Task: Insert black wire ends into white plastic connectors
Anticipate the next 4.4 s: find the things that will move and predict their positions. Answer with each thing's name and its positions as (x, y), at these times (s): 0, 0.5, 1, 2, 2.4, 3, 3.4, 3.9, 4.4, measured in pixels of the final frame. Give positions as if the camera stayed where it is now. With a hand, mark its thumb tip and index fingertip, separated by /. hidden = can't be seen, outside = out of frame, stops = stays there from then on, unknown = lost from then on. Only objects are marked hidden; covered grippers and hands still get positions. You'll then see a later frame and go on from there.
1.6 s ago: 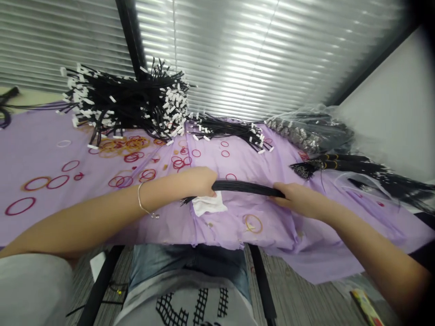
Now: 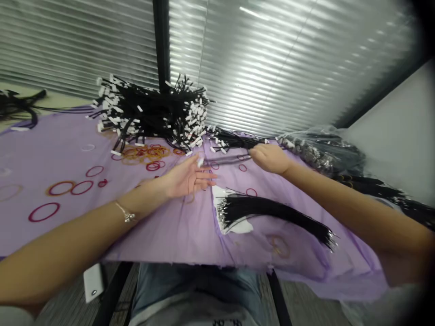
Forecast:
black cable with white connectors: (237, 159) (255, 188) (260, 186) (269, 186) (270, 189) (263, 189) stops
left hand: (203, 157)/(212, 170) (226, 185)/(232, 185) (228, 184)/(227, 193) (238, 181)/(229, 185) (232, 196)/(232, 191) (234, 201)/(232, 195) stops
right hand: (250, 155)/(248, 153) (261, 185)/(258, 186) (240, 198)/(236, 194) (247, 198)/(246, 201) (245, 200)/(244, 203) (245, 201)/(248, 206) stops

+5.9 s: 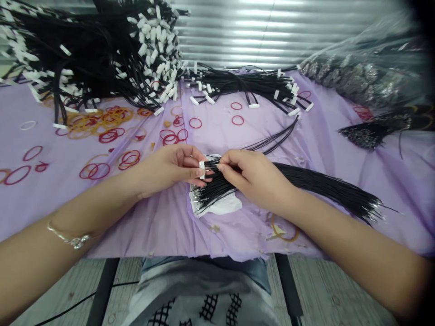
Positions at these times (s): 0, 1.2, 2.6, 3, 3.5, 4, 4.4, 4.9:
black cable with white connectors: (256, 148) (256, 147) (259, 147) (265, 147) (262, 148) (261, 147) (252, 146) (256, 146)
left hand: (210, 175)/(207, 165) (209, 177)/(207, 167) (213, 177)/(211, 167) (212, 175)/(213, 166) (213, 175)/(212, 165) (215, 176)/(215, 168) (206, 160)/(207, 154) (208, 162)/(211, 156)
right hand: (222, 168)/(224, 175) (222, 169)/(225, 175) (220, 172)/(221, 178) (222, 170)/(220, 178) (218, 169)/(218, 179) (218, 171)/(218, 180) (225, 177)/(224, 177) (222, 175)/(214, 173)

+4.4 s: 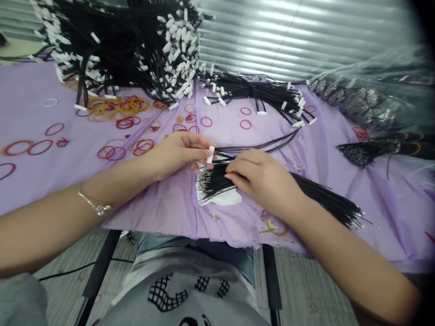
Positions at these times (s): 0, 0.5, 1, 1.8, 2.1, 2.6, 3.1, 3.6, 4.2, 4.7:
black cable with white connectors: (258, 148) (261, 148) (262, 147) (264, 149) (266, 149) (266, 149) (267, 150) (265, 151) stops
single black wire: hidden (287, 174) (291, 175) (308, 179) (309, 179) (309, 180) (308, 179) (301, 176) (296, 175) (295, 173)
left hand: (216, 155)/(217, 151) (217, 157)/(220, 152) (217, 160)/(221, 155) (215, 161)/(220, 156) (215, 161)/(221, 157) (217, 161)/(220, 157) (216, 162)/(221, 158) (217, 164)/(222, 159) (217, 164)/(220, 160) (215, 165)/(219, 158)
right hand: (230, 172)/(229, 173) (228, 171)/(220, 168) (231, 170)/(231, 176) (241, 169)/(241, 176) (241, 170)/(241, 175) (241, 171)/(243, 176) (239, 171)/(239, 177) (232, 169)/(232, 176) (229, 169)/(230, 177) (226, 169)/(228, 176)

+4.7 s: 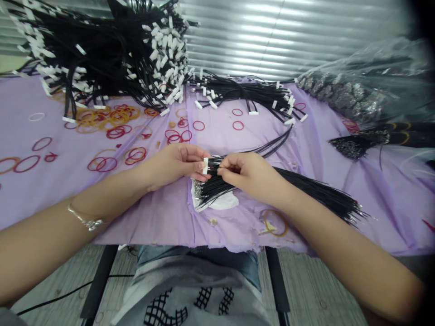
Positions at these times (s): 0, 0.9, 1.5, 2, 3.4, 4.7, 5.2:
black cable with white connectors: (256, 151) (255, 151) (257, 152) (253, 148) (255, 152) (257, 155) (268, 146)
left hand: (210, 169)/(212, 162) (212, 169)/(213, 162) (215, 170)/(216, 163) (215, 174)/(215, 167) (210, 166)/(211, 159) (211, 157)/(214, 148) (202, 161)/(214, 157)
right hand: (221, 172)/(223, 179) (220, 169)/(223, 178) (218, 170)/(221, 180) (218, 171)/(220, 180) (226, 178)/(227, 180) (232, 161)/(225, 146) (246, 145)/(235, 140)

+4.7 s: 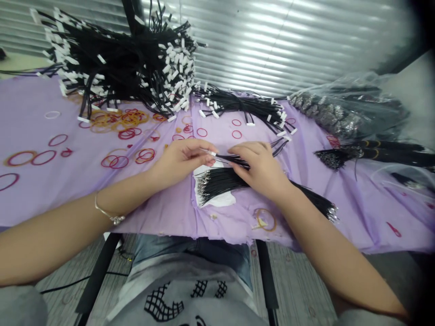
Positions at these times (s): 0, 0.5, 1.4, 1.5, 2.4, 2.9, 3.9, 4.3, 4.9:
black cable with white connectors: (253, 160) (262, 154) (259, 154) (258, 155) (260, 152) (258, 154) (259, 157) (261, 160) (260, 162)
left hand: (215, 160)/(218, 153) (205, 163)/(216, 161) (207, 177)/(217, 180) (205, 180)/(217, 183) (211, 151)/(210, 154) (208, 151)/(208, 150) (212, 164)/(214, 166) (215, 167)/(217, 171) (213, 169)/(218, 170)
right hand: (231, 165)/(226, 152) (244, 152)/(235, 147) (239, 154)/(229, 150) (238, 153)/(229, 151) (229, 160)/(225, 151) (225, 173)/(219, 170) (225, 175)/(221, 177) (224, 177)/(217, 178) (230, 171)/(228, 177)

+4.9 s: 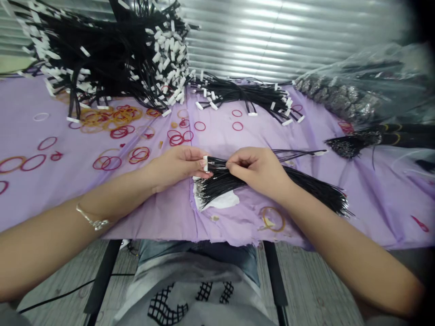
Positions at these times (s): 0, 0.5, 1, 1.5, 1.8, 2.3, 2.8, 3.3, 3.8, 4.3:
right hand: (231, 166)/(229, 173) (230, 167)/(228, 173) (231, 167)/(229, 173) (228, 166)/(226, 173) (227, 167)/(226, 174) (222, 168)/(220, 175) (225, 174)/(220, 170) (229, 162)/(227, 162) (226, 165)/(225, 168) (223, 164)/(219, 162)

